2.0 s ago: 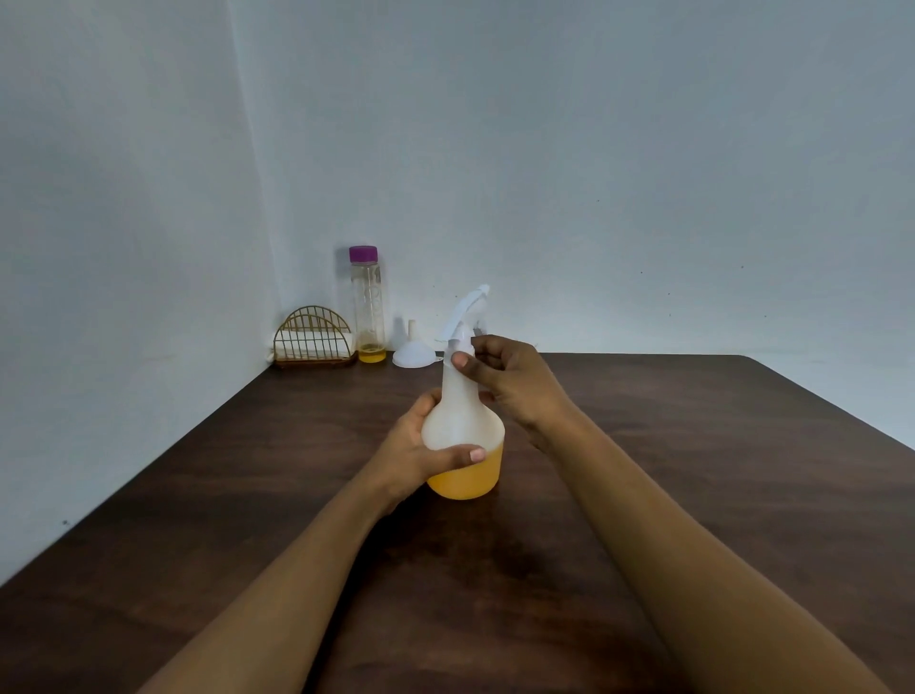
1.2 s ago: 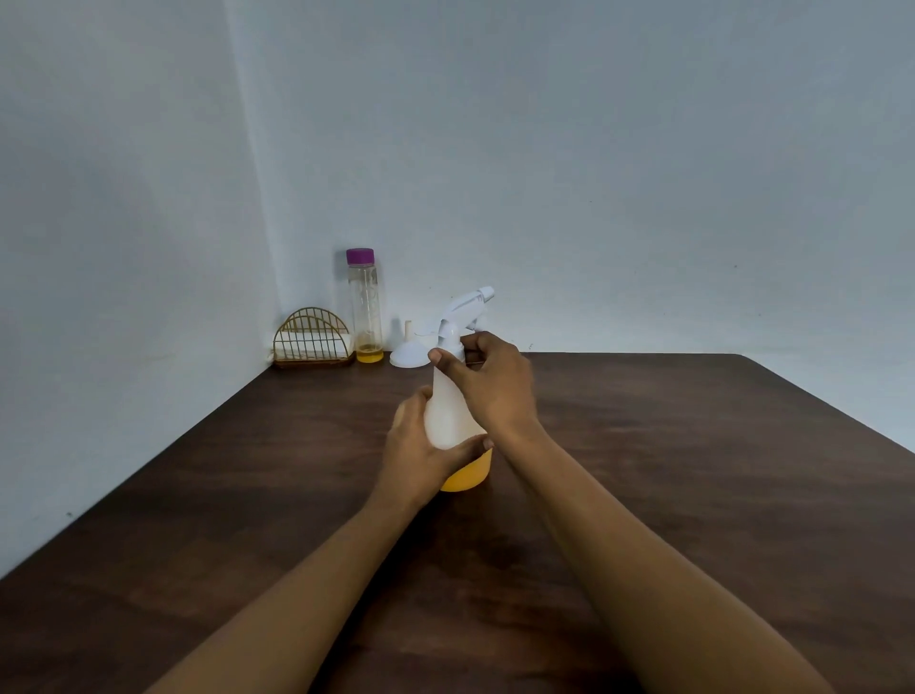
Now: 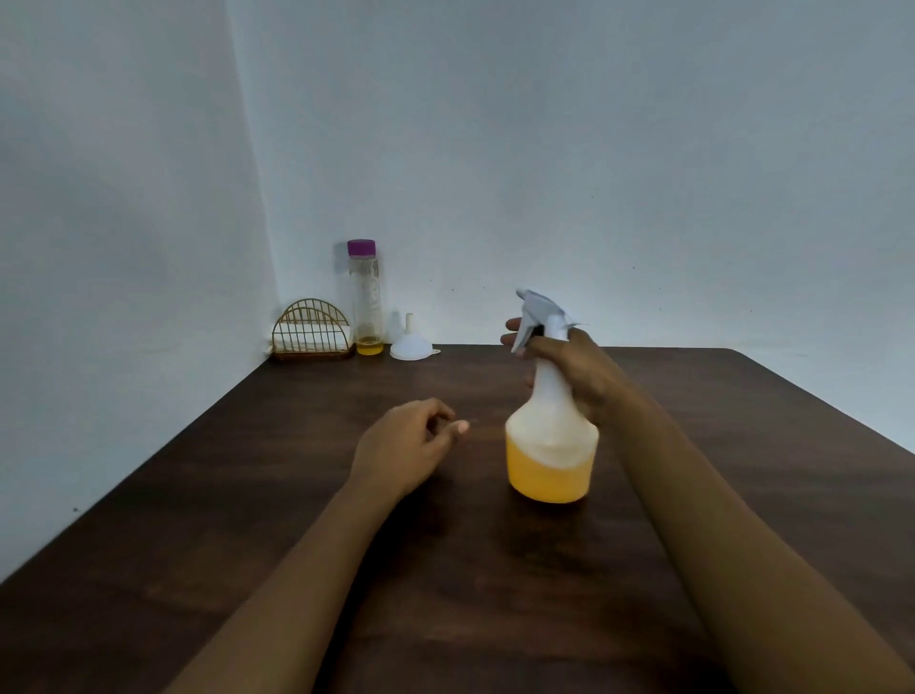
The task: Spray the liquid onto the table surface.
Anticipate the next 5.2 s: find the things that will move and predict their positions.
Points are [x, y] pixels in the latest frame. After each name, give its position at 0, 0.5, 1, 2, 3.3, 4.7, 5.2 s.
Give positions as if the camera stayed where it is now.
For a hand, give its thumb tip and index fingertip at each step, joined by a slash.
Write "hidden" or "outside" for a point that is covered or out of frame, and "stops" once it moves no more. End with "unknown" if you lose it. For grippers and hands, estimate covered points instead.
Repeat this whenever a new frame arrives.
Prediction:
spray bottle with yellow liquid: [550, 419] [721, 507] [735, 508] [773, 522] [652, 458] [467, 312] [465, 311]
left hand: [466, 417]/[457, 413] [407, 436]/[373, 420] [405, 435]/[373, 421] [395, 434]/[374, 421] [396, 436]/[373, 422] [394, 408]/[380, 392] [394, 408]/[379, 391]
right hand: [524, 351]/[508, 331] [613, 428]/[589, 431] [612, 434]/[596, 438] [631, 439]/[604, 422] [622, 432]/[646, 401] [461, 300]/[473, 289] [458, 300]/[471, 285]

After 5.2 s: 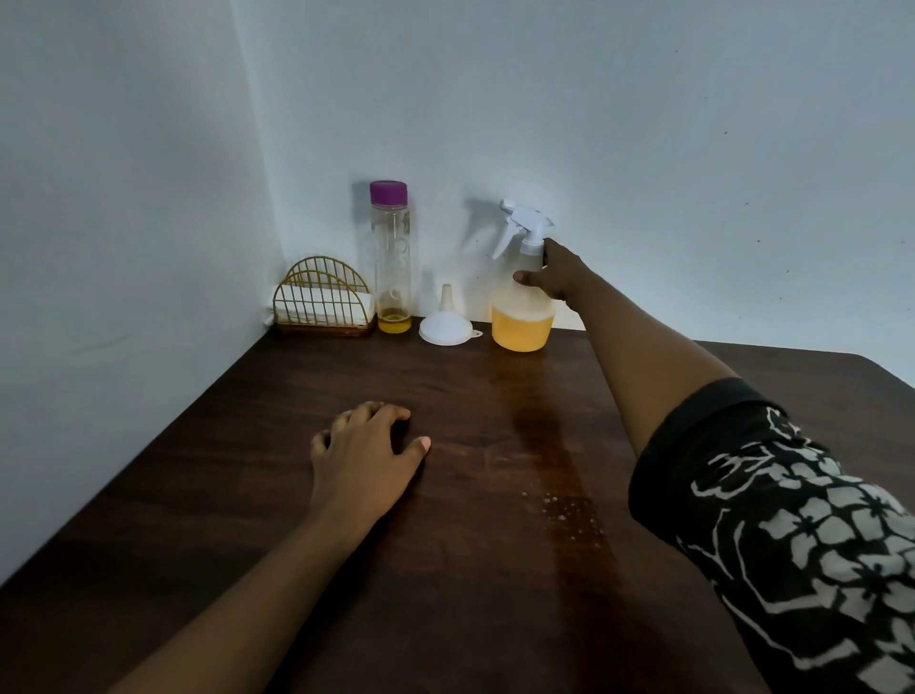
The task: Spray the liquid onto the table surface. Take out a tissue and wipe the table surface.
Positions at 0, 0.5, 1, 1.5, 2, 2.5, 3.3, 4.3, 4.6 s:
gold wire tissue holder: [323, 299] [323, 299] [322, 299] [315, 342] [311, 378] stops
left hand: [425, 430]/[405, 400] [403, 380]/[379, 347] [315, 311]/[324, 249] [292, 342]/[316, 283] [286, 376]/[315, 300] stops
right hand: [513, 274]/[530, 252] [524, 235]/[557, 224] [341, 292]/[331, 245] [336, 351]/[345, 302] [387, 330]/[370, 324] [378, 364]/[341, 362] [362, 375]/[354, 372] [359, 375]/[354, 374] [350, 334]/[347, 332]

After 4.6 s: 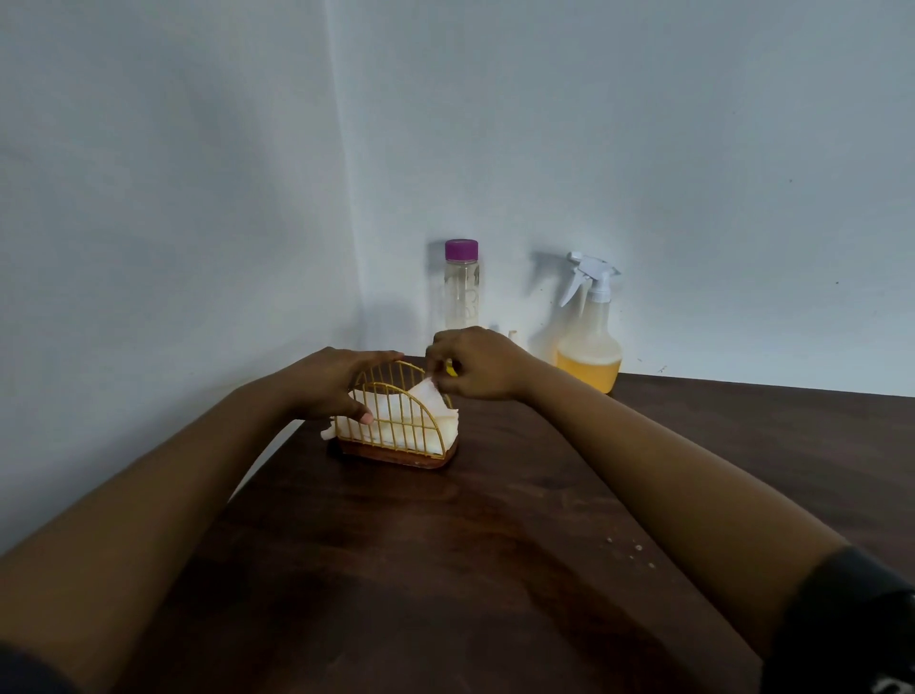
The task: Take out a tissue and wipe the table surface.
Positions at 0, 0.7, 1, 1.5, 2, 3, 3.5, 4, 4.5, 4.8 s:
gold wire tissue holder: [395, 416] [390, 395] [400, 362] [407, 348] [400, 351] stops
white folded tissue: [425, 398] [461, 343] [501, 338] [514, 385] [657, 509] outside outside outside outside outside
left hand: [374, 416]/[397, 347] [373, 397]/[388, 335] [380, 363]/[398, 310] [396, 343]/[390, 281] [654, 444]/[662, 430] outside outside outside outside outside/[690, 679]
right hand: [434, 377]/[430, 376] [512, 288]/[496, 289] [526, 338]/[523, 310] [517, 347]/[527, 347] [687, 434]/[683, 398] outside outside/[898, 688] outside outside/[864, 622] outside

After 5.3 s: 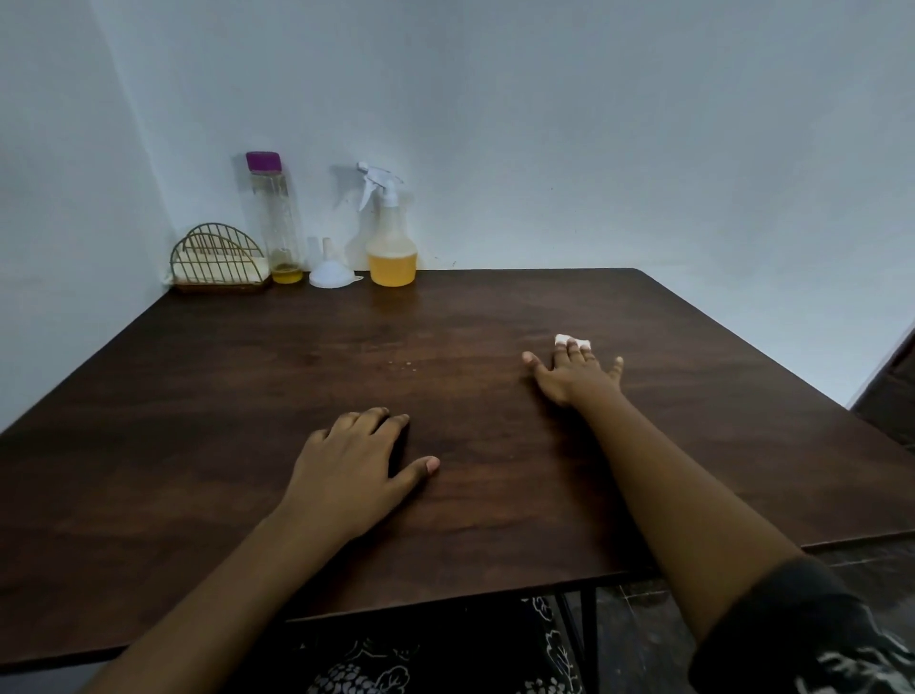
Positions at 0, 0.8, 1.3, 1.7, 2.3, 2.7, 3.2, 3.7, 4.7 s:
white folded tissue: [572, 343] [492, 317] [435, 311] [534, 313] [478, 316] [375, 318] [290, 323] [423, 311] [281, 349]
left hand: [436, 452]/[410, 402] [303, 371]/[288, 348] [299, 367]/[286, 346] [300, 365]/[285, 344] [292, 365]/[268, 344] [268, 364]/[254, 344] [225, 365]/[231, 341] [230, 365]/[235, 341] [210, 391]/[209, 364]
right hand: [529, 355]/[566, 335] [457, 328]/[483, 312] [394, 326]/[425, 312] [494, 320]/[528, 309] [434, 322]/[471, 312] [336, 330]/[367, 315] [239, 340]/[280, 320] [379, 320]/[417, 306] [231, 372]/[268, 346]

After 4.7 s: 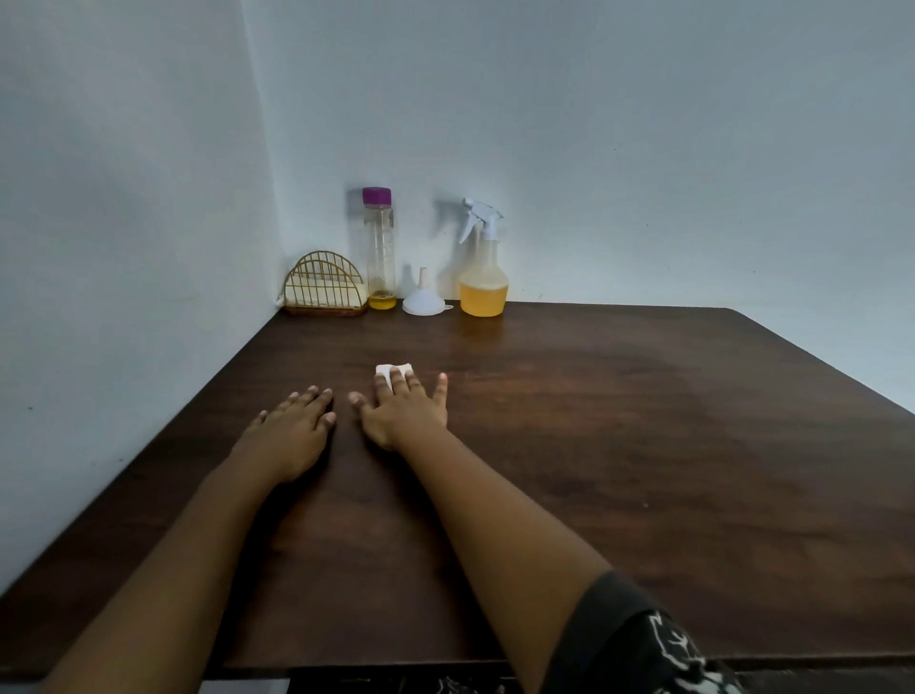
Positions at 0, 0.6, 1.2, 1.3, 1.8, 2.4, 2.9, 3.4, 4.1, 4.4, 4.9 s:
white folded tissue: [393, 373] [497, 377] [506, 367] [472, 375] [569, 404] [544, 442] [418, 459] [773, 490] [789, 495] [532, 476] [490, 452]
left hand: [330, 410]/[326, 383] [319, 422]/[322, 393] [295, 420]/[286, 393] [292, 419]/[286, 392] [310, 427]/[295, 402] [308, 468]/[299, 431] [304, 470]/[300, 433] [304, 468]/[299, 434] [310, 471]/[301, 437] [309, 471]/[303, 436] [269, 431]/[272, 406]
right hand: [351, 393]/[379, 369] [454, 390]/[487, 368] [470, 378]/[498, 361] [428, 389]/[462, 369] [529, 420]/[554, 395] [505, 472]/[527, 428] [347, 505]/[402, 447] [721, 507]/[753, 476] [737, 514]/[766, 480] [458, 520]/[518, 459] [416, 492]/[483, 442]

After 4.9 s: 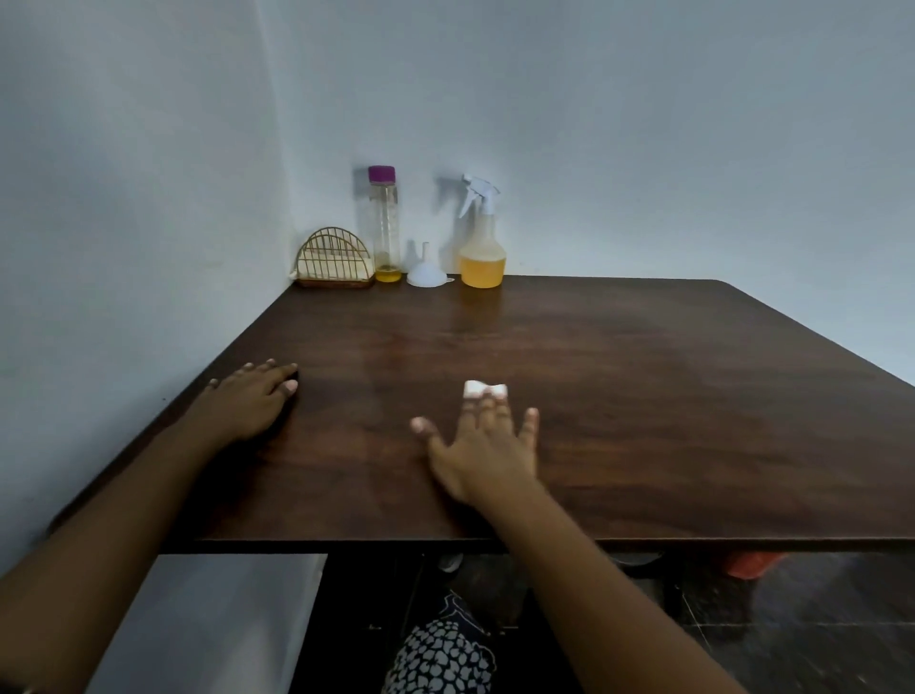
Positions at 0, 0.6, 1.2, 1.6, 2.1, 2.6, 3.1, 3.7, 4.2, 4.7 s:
white folded tissue: [485, 391] [362, 349] [353, 312] [448, 302] [539, 303] [502, 317] [656, 344] [565, 379] [414, 408] [720, 411]
left hand: [291, 379]/[292, 360] [302, 353]/[295, 336] [300, 353]/[294, 332] [304, 349]/[297, 329] [312, 345]/[298, 327] [338, 353]/[321, 334] [351, 367]/[332, 348] [336, 388]/[328, 366] [312, 401]/[310, 374] [328, 407]/[316, 383]
right hand: [420, 421]/[479, 385] [305, 374]/[354, 351] [304, 321]/[345, 309] [405, 306]/[445, 299] [508, 306]/[532, 299] [466, 327]/[491, 315] [612, 351]/[647, 340] [530, 395]/[553, 367] [359, 446]/[401, 402] [679, 421]/[695, 403]

